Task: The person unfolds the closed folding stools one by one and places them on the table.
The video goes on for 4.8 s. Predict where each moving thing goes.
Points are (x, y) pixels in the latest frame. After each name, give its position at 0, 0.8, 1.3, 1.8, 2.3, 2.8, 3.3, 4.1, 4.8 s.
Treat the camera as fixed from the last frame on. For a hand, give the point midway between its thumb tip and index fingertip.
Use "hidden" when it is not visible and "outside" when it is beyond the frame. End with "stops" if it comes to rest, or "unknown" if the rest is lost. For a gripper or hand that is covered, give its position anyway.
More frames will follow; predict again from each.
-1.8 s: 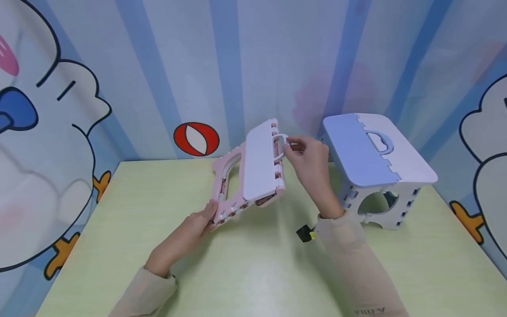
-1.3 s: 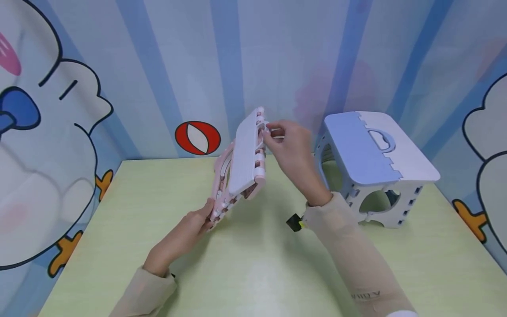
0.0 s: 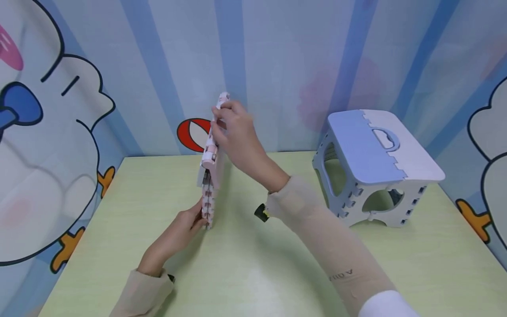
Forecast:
pink and white folding stool: (212, 162) (200, 163) (198, 165) (198, 165) (198, 160) stops
right hand: (214, 121) (190, 119) (187, 119) (188, 120) (201, 122) (223, 160) (205, 197) (206, 201) (206, 202)

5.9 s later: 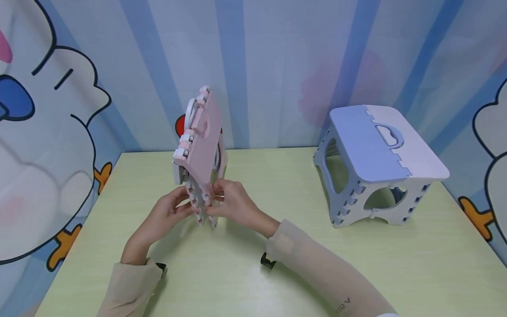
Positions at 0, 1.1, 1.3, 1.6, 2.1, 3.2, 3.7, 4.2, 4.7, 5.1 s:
pink and white folding stool: (201, 156) (205, 156) (204, 156) (206, 157) (207, 157) (211, 159) stops
right hand: (211, 200) (217, 200) (218, 200) (219, 200) (222, 200) (231, 200) (233, 200) (236, 200) stops

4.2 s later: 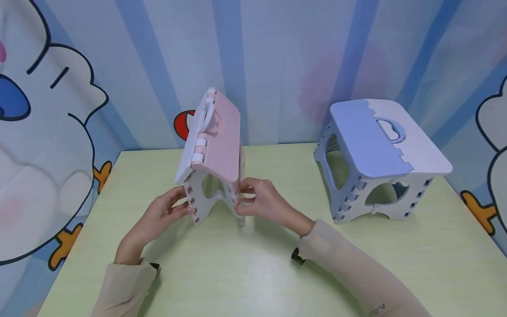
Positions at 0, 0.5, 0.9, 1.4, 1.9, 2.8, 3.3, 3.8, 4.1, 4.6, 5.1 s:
right hand: (236, 197) (238, 197) (239, 196) (241, 196) (243, 196) (245, 197) (247, 198) stops

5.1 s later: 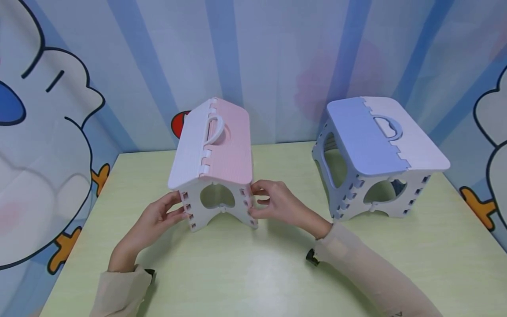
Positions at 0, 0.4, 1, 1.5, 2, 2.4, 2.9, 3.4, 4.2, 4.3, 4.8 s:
left hand: (193, 201) (193, 201) (193, 200) (192, 202) (192, 202) (184, 196) (162, 174) (166, 162) (195, 150) (197, 150) (202, 151)
right hand: (248, 199) (249, 200) (250, 199) (250, 199) (249, 199) (248, 197) (263, 173) (269, 148) (234, 136) (232, 137) (229, 139)

